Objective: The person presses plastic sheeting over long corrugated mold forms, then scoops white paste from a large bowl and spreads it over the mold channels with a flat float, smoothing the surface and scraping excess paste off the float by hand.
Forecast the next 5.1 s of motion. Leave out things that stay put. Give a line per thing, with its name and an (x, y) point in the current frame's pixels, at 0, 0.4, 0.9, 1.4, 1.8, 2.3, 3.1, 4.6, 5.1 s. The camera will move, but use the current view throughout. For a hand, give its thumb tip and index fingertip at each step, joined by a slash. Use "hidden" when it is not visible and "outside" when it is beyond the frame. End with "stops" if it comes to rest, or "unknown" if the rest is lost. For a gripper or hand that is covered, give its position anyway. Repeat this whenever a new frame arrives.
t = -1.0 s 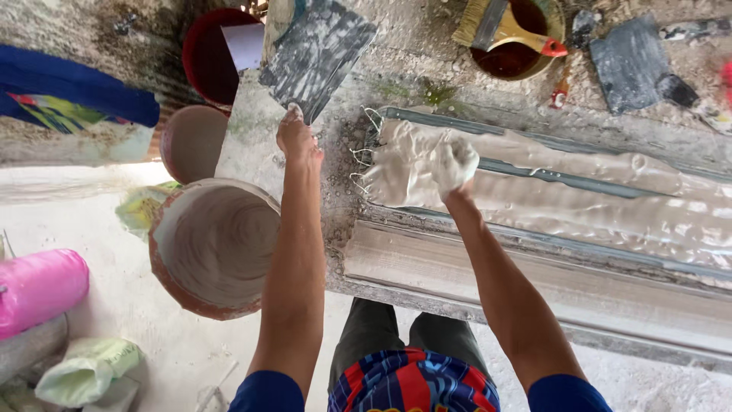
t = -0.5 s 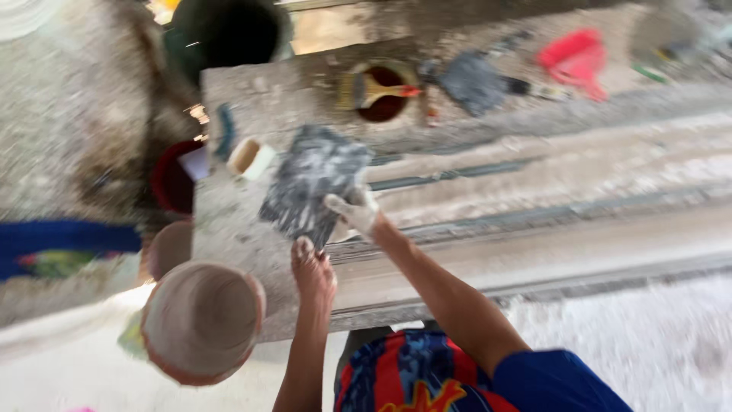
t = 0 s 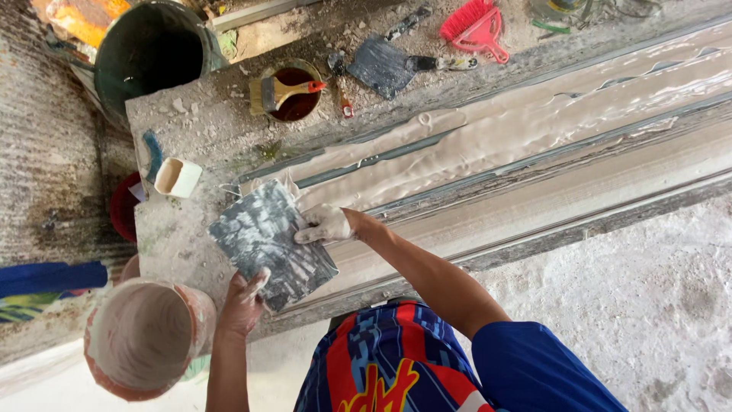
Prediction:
gray paste-smeared flat float plate: (272, 245) (223, 300) (272, 197) (274, 179) (275, 180) (237, 213) (274, 182) (292, 164) (343, 145)
left hand: (260, 273)/(260, 254) (236, 313)/(235, 307) (290, 224)/(283, 217) (294, 175)/(269, 180) (292, 176)/(273, 181) (254, 227)/(249, 224) (288, 187)/(270, 186) (305, 164)/(289, 166) (358, 141)/(340, 145)
right hand: (296, 238)/(305, 239) (335, 211)/(341, 190) (299, 207)/(292, 168) (302, 202)/(285, 187) (305, 201)/(292, 188) (294, 227)/(281, 208) (280, 169)/(275, 160) (297, 147)/(283, 161) (342, 121)/(329, 142)

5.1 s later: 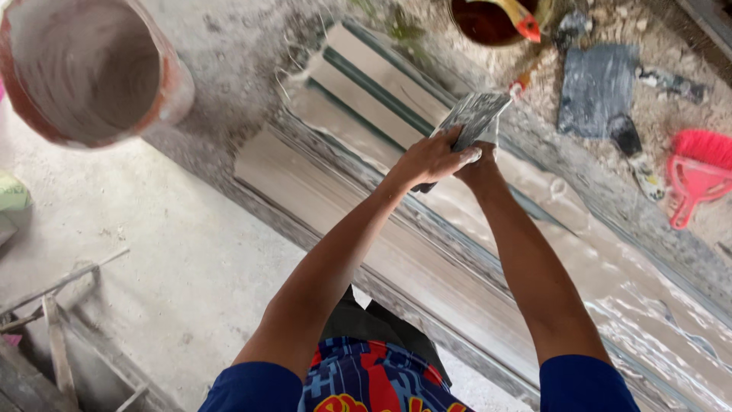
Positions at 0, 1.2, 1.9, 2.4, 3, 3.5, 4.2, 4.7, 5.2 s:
gray paste-smeared flat float plate: (463, 132) (666, 264) (635, 264) (646, 262) (699, 303) outside outside outside outside
left hand: (481, 152)/(459, 124) (695, 290)/(644, 251) (634, 286)/(623, 257) (658, 281)/(630, 256) (721, 329)/(678, 288) outside outside outside outside
right hand: (488, 106)/(453, 107) (644, 243)/(611, 231) (641, 307)/(636, 268) (584, 272)/(579, 244) (704, 280)/(663, 265) outside outside outside outside

